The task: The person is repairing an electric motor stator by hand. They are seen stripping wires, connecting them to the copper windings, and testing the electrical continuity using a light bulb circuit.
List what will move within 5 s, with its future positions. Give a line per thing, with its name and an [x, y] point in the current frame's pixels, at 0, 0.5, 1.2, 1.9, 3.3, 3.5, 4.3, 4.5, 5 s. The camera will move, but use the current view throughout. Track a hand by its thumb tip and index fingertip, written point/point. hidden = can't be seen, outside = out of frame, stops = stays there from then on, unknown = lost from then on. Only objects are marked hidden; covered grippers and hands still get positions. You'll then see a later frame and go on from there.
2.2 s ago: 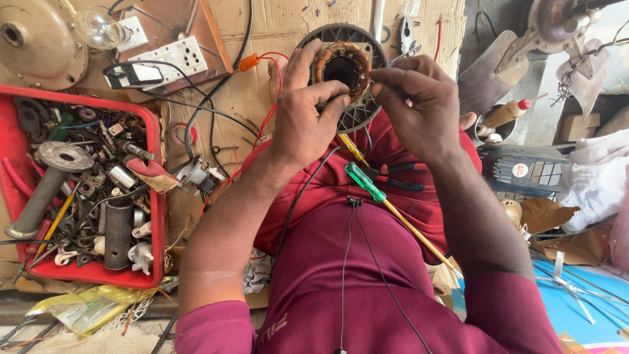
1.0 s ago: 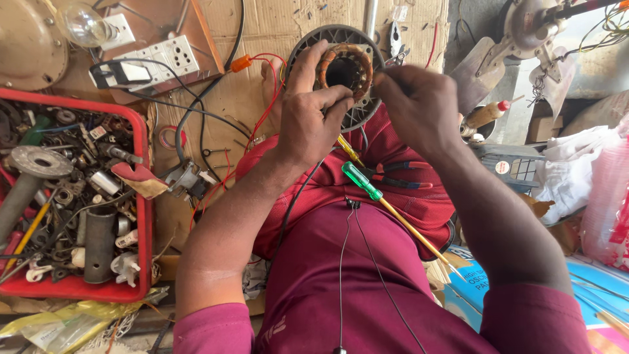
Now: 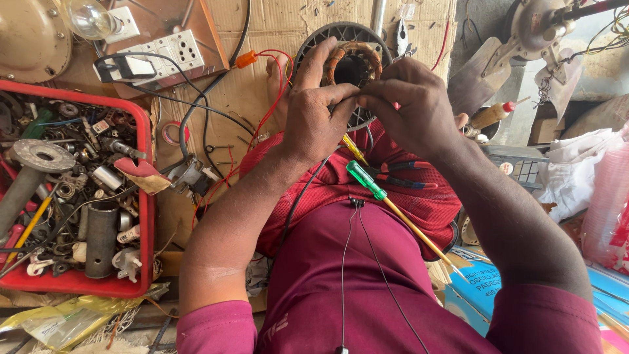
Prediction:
left hand: [357, 98]/[359, 90] [361, 100]/[361, 92] [362, 101]/[362, 93] [360, 101]/[358, 93] [362, 101]/[361, 91] [362, 99]/[363, 91] [375, 121]/[370, 87] [312, 88]/[307, 72] [321, 111]/[314, 104]
right hand: [362, 103]/[364, 90] [384, 88]/[380, 99] [367, 107]/[366, 91] [374, 109]/[363, 88] [367, 104]/[367, 84] [363, 93]/[364, 87] [458, 88]/[443, 105] [428, 124]/[420, 128] [356, 138]/[351, 119]

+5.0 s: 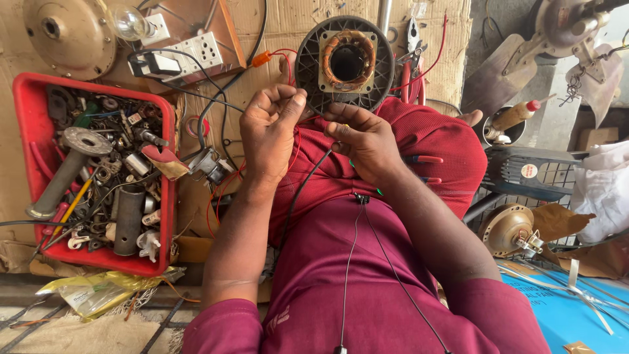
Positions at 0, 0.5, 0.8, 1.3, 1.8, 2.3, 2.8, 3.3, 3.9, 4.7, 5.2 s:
left hand: [299, 97]/[294, 91] [323, 101]/[320, 96] [335, 102]/[328, 101] [326, 111]/[319, 109] [308, 97]/[309, 89] [324, 92]/[325, 87] [325, 89]/[316, 87] [326, 92]/[317, 91] stops
right hand: [335, 124]/[332, 108] [336, 112]/[330, 110] [335, 117]/[330, 115] [345, 116]/[342, 111] [330, 105]/[326, 101] [343, 108]/[339, 103] [339, 103]/[335, 95] [338, 103]/[336, 96] [341, 109]/[337, 101] stops

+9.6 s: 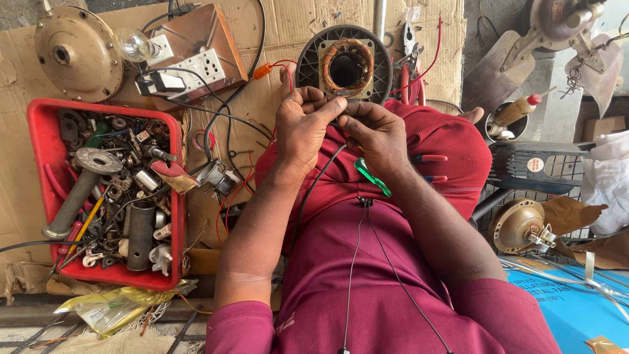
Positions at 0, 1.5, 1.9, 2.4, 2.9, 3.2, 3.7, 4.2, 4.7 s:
right hand: [344, 119]/[342, 110] [345, 119]/[346, 110] [347, 114]/[344, 113] [343, 124]/[351, 111] [342, 120]/[346, 110] [349, 113]/[346, 115] [343, 122]/[352, 111] [346, 119]/[348, 112] [350, 125]/[355, 112]

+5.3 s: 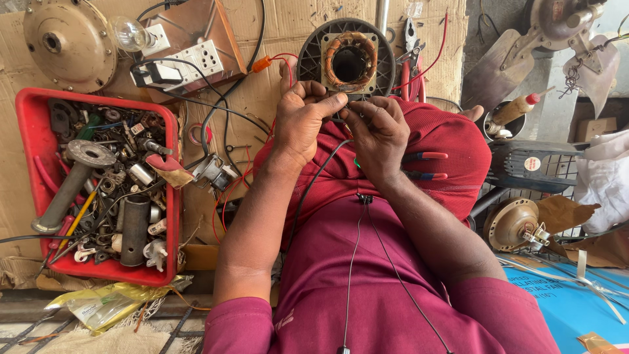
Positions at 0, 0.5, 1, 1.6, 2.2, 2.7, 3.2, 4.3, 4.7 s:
right hand: [344, 115]/[351, 107] [354, 104]/[351, 109] [342, 116]/[354, 105] [354, 101]/[352, 107] [343, 116]/[353, 106] [352, 102]/[352, 103] [367, 105]/[356, 117] [358, 93]/[345, 99] [359, 120]/[360, 123]

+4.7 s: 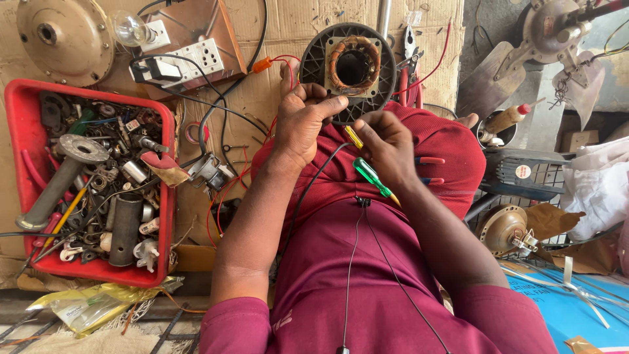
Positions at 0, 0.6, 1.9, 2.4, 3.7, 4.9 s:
red test lead wire: [441, 62] [441, 62] [441, 62] [441, 62] [427, 106] [374, 152]
left hand: [342, 99]/[325, 93] [340, 99]/[326, 93] [342, 115]/[327, 101] [295, 165]/[280, 157] [290, 80]/[274, 66] [191, 185]/[187, 171]
right hand: [359, 124]/[360, 127] [366, 111]/[371, 107] [421, 84]/[412, 110] [407, 142]/[409, 144] [450, 82]/[441, 81] [390, 154]/[385, 152]

